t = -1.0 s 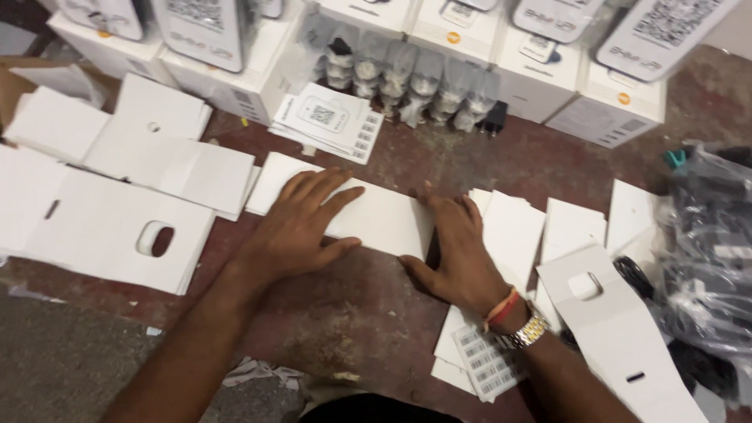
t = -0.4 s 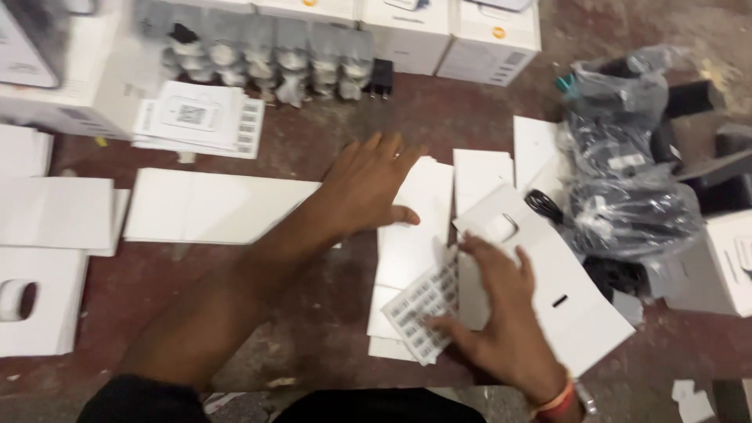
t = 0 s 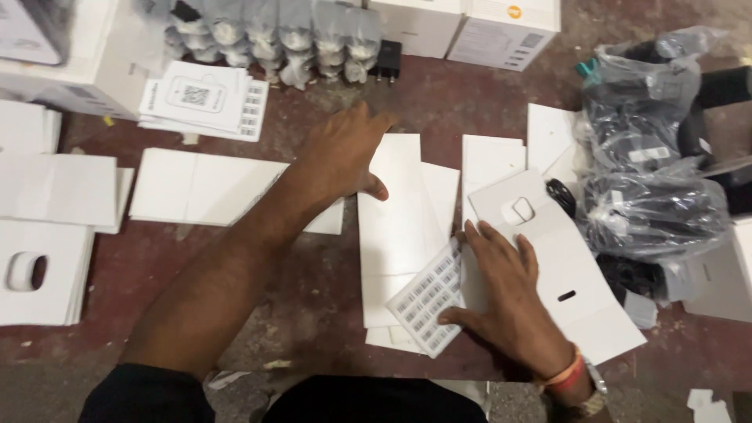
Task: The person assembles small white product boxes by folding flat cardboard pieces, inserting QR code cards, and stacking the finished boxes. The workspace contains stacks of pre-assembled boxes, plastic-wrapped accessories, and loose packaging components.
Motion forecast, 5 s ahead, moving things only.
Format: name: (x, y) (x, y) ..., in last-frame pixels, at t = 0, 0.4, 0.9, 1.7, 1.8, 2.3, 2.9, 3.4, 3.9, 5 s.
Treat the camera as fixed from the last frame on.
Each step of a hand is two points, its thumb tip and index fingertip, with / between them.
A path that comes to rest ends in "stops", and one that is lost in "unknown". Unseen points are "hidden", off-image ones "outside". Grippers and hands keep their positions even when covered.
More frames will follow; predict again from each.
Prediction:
plain white cardboard strip: (394, 229) (307, 194) (234, 212) (153, 216) (161, 212) (169, 208) (206, 205) (214, 204) stops
white cardboard strip with faint marks: hidden (375, 269) (375, 269) (375, 269) (375, 269) (375, 269) (375, 269) (401, 241) (401, 222) (392, 163)
barcode sticker sheet: (429, 301) (430, 305) (418, 313) (418, 313) (418, 313) (418, 313) (418, 313) (423, 303) (445, 301) (438, 301)
white cardboard insert with cutouts: (550, 258) (537, 260) (527, 254) stops
left hand: (382, 200)/(390, 123) (305, 122)/(293, 115) (190, 196)/(166, 167) (206, 235)/(179, 197) (205, 235)/(183, 203) (221, 236)/(205, 164) (250, 226)/(235, 167) (378, 233)/(382, 149) (379, 188)/(369, 155) (339, 114)/(339, 78)
right hand: (442, 322)/(471, 228) (431, 301)/(470, 190) (375, 207)/(377, 187) (286, 206)/(306, 138) (300, 202)/(325, 126) (290, 239)/(286, 131) (302, 218)/(310, 119) (405, 334)/(452, 222) (449, 335)/(466, 208) (480, 182)/(492, 164)

